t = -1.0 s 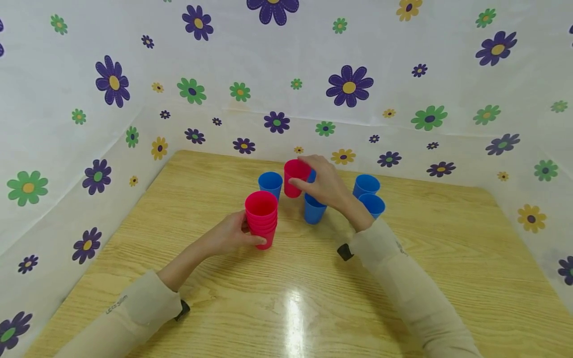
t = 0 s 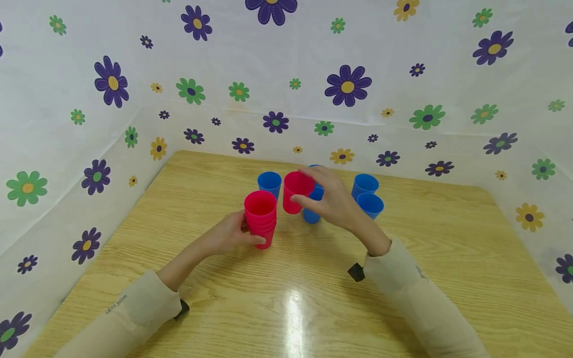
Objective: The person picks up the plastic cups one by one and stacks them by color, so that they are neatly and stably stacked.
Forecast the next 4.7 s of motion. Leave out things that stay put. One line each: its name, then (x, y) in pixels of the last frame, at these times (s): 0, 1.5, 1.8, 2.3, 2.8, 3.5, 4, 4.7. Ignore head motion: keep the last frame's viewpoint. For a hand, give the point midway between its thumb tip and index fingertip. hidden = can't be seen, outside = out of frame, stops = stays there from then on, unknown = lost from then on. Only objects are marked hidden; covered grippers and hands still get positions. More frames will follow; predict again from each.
red plastic cup: (296, 191) (295, 186) (284, 180) (265, 180) (261, 185) (261, 193) (260, 201) (256, 198)
right hand: (296, 185) (294, 178) (284, 170) (265, 171) (260, 176) (259, 187) (261, 195) (303, 204)

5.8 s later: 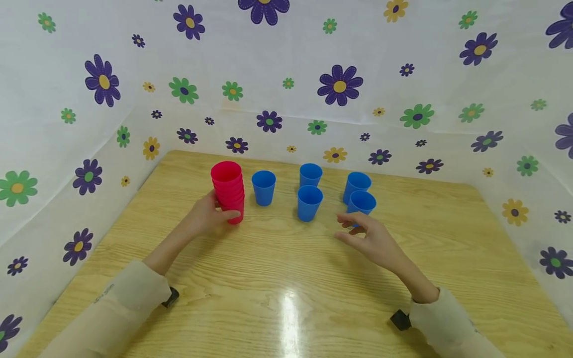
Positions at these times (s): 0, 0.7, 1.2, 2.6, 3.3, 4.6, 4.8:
red plastic cup: (227, 174) (224, 165) (224, 157) stops
stack of red plastic cups: (231, 199) (229, 189) (228, 181) stops
blue plastic cup: (361, 205) (361, 205) (361, 205) (359, 208) (363, 217) (367, 221) (368, 220)
left hand: (238, 203) (235, 192) (232, 186) (252, 210) (283, 202) (309, 193) (310, 194)
right hand: (337, 225) (359, 229) (367, 217) (359, 202) (365, 214) (370, 215) (371, 215)

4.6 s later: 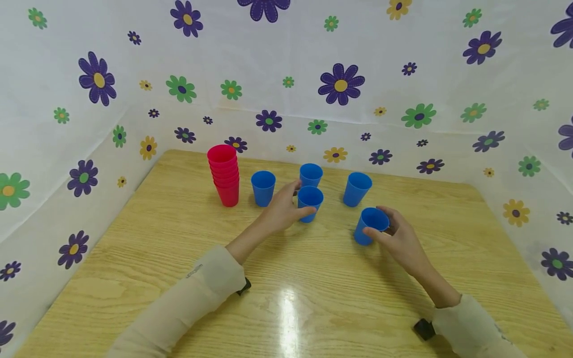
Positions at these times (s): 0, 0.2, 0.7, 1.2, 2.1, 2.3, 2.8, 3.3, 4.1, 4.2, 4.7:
blue plastic cup: (371, 225) (372, 225) (371, 224) (371, 224) (367, 231) (365, 233) (365, 237) (365, 237) (367, 231) stops
blue plastic cup: (310, 203) (310, 203) (311, 202) (326, 198) (380, 197) (382, 200) (381, 206) (377, 214) stops
left hand: (309, 194) (311, 195) (313, 194) (327, 188) (380, 187) (383, 192) (381, 199) (378, 200) (316, 183) (305, 179) (273, 170)

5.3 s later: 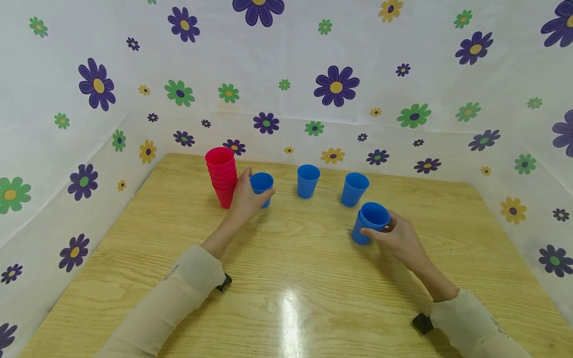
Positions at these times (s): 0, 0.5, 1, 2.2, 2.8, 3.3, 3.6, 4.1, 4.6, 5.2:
blue plastic cup: (262, 187) (262, 188) (266, 189) (320, 191) (347, 189) (368, 188) (375, 190) (378, 199) (377, 210) (376, 212)
left hand: (264, 178) (264, 182) (269, 183) (323, 182) (350, 181) (369, 181) (376, 183) (379, 191) (381, 196) (358, 188)

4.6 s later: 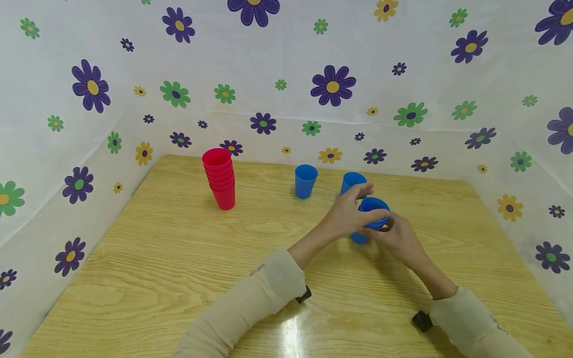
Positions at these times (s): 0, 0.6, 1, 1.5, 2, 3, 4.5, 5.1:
blue plastic cup: (305, 181) (305, 181) (305, 181) (305, 181) (305, 181) (307, 179) (312, 186) (334, 187)
left hand: (379, 196) (356, 187) (335, 176) (302, 163) (293, 164) (307, 173) (314, 178) (335, 178)

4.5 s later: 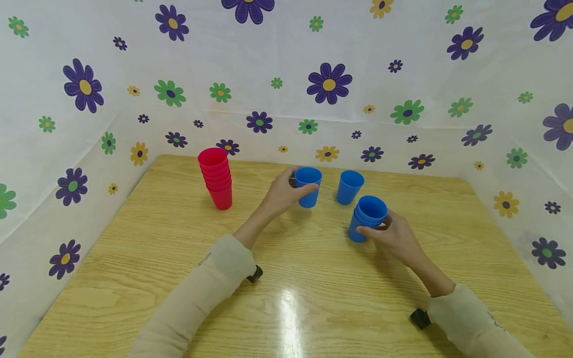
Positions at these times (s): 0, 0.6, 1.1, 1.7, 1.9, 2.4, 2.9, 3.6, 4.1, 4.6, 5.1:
blue plastic cup: (308, 186) (329, 187) (348, 181) (367, 181) (371, 185) (376, 193) (374, 204) stops
left hand: (311, 177) (332, 177) (349, 170) (369, 171) (372, 175) (377, 186) (377, 191) (342, 173) (342, 176) (349, 178) (348, 179)

